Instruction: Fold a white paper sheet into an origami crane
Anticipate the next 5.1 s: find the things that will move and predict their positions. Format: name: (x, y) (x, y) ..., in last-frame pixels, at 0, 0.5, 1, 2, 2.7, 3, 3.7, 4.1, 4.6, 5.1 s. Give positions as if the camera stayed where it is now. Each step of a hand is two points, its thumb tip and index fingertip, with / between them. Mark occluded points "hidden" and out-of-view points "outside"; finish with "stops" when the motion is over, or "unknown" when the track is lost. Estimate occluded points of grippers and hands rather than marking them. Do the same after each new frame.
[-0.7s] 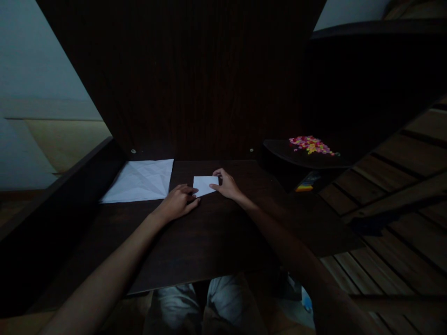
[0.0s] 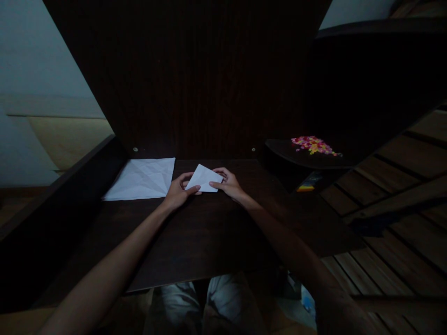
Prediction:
folded white origami paper: (203, 180) (205, 187) (206, 196) (209, 191) (212, 203) (214, 203) (214, 198) (218, 196) (210, 194) (205, 204)
left hand: (202, 187)/(197, 174) (202, 195)/(201, 186) (201, 201)/(201, 194) (202, 199)/(201, 186) (204, 202)/(204, 191) (204, 203)/(203, 196) (203, 198)/(202, 189) (201, 196)/(203, 189) (209, 202)/(211, 198) (207, 198)/(208, 194)
right hand: (211, 185)/(214, 173) (213, 196)/(214, 183) (214, 206)/(215, 193) (217, 198)/(218, 186) (219, 194)/(211, 191) (222, 194)/(214, 197) (217, 198)/(217, 193) (220, 195)/(219, 180) (216, 201)/(218, 176) (213, 202)/(216, 202)

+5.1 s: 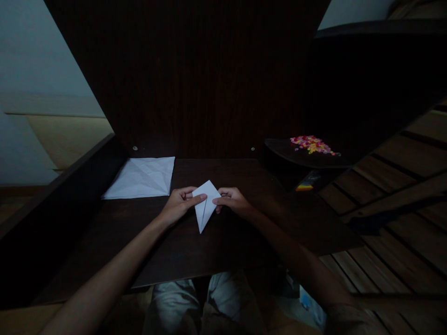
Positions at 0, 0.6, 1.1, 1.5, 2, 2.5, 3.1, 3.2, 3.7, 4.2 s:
folded white origami paper: (205, 203) (207, 202) (200, 190) (196, 186) (207, 204) (212, 212) (208, 207) stops
left hand: (206, 196)/(207, 193) (206, 195)/(205, 198) (200, 190)/(196, 190) (195, 185)/(192, 184) (208, 199)/(207, 196) (206, 204)/(207, 195) (206, 201)/(205, 192) (207, 199)/(204, 191) (208, 199)/(205, 194) (204, 193)/(203, 184)
right hand: (212, 200)/(215, 201) (212, 195)/(215, 199) (203, 212)/(208, 207) (203, 211)/(206, 209) (212, 200)/(210, 193) (216, 202)/(211, 196) (211, 202)/(210, 190) (209, 201)/(209, 190) (213, 194)/(216, 205) (214, 197)/(212, 193)

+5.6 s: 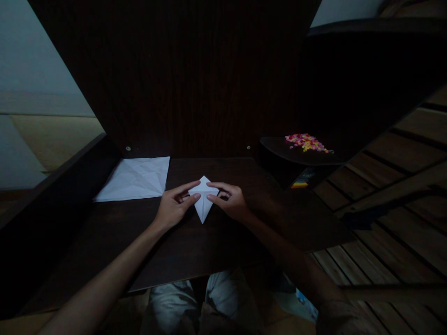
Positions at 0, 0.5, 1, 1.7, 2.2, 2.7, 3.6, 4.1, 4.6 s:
folded white origami paper: (203, 198) (204, 198) (206, 209) (204, 199) (204, 201) (209, 199) (205, 199) (210, 200) (203, 201)
left hand: (201, 196)/(199, 183) (200, 194)/(201, 191) (202, 198)/(202, 197) (199, 191)/(198, 191) (199, 193)/(191, 177) (201, 197)/(200, 185) (200, 194)/(195, 179) (203, 197)/(203, 195) (195, 190)/(194, 191)
right hand: (209, 197)/(207, 185) (210, 193)/(209, 189) (208, 194)/(207, 192) (208, 195)/(213, 193) (208, 193)/(209, 191) (210, 189)/(211, 189) (205, 202)/(208, 187) (210, 193)/(216, 189) (214, 196)/(216, 186)

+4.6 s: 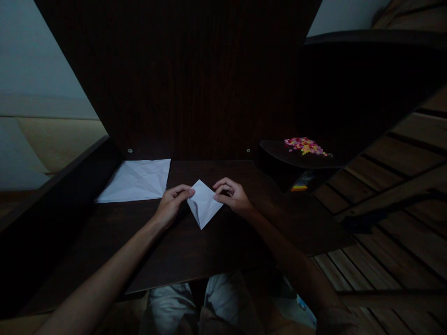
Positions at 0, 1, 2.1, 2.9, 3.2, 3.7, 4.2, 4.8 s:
left hand: (195, 191)/(195, 193) (195, 193)/(194, 188) (187, 201)/(194, 184) (193, 195)/(192, 187) (194, 194)/(192, 187) (192, 198)/(195, 187) (197, 197)/(197, 191) (194, 190)/(193, 190)
right hand: (214, 198)/(216, 189) (213, 198)/(212, 188) (221, 200)/(214, 183) (218, 201)/(211, 185) (212, 200)/(210, 186) (212, 199)/(210, 188) (214, 195)/(212, 189) (221, 192)/(210, 194)

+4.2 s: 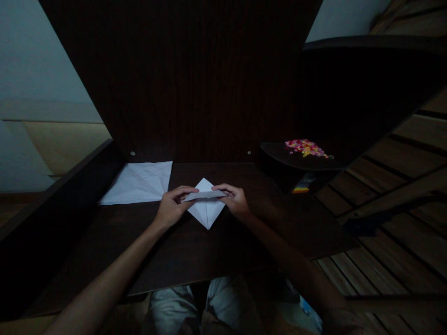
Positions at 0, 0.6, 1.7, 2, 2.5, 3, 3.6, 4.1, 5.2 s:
left hand: (198, 199)/(199, 193) (195, 192)/(195, 192) (201, 198)/(197, 195) (203, 201)/(201, 197) (200, 195)/(204, 196) (186, 192)/(196, 189) (181, 193)/(198, 189) (188, 199)/(192, 202) (201, 201)/(202, 195)
right hand: (216, 197)/(213, 191) (222, 194)/(211, 196) (214, 197)/(210, 191) (215, 191)/(215, 196) (220, 184)/(221, 192) (224, 183)/(213, 182) (233, 192)/(215, 193) (235, 200)/(216, 196) (214, 200)/(215, 199)

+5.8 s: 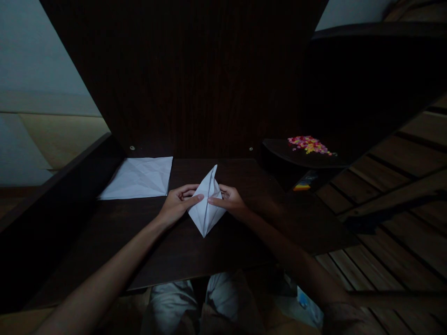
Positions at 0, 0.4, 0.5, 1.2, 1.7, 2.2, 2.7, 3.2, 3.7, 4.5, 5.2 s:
folded white origami paper: (207, 203) (203, 209) (205, 203) (203, 184) (201, 193) (203, 194) stops
left hand: (204, 198)/(202, 187) (202, 198)/(196, 182) (198, 189)/(192, 181) (196, 194)/(195, 186) (194, 197)/(194, 193) (197, 200)/(197, 187) (194, 197)/(199, 193) (193, 198)/(198, 196) (193, 198)/(198, 194) (192, 202)/(201, 196) (199, 208)/(204, 196)
right hand: (210, 202)/(210, 193) (213, 191)/(211, 193) (215, 186)/(214, 189) (222, 183)/(228, 170) (220, 191)/(218, 186) (221, 188)/(218, 187) (220, 192)/(211, 187) (224, 189)/(218, 187) (229, 187)/(223, 183) (222, 190)/(218, 182) (196, 208)/(200, 190)

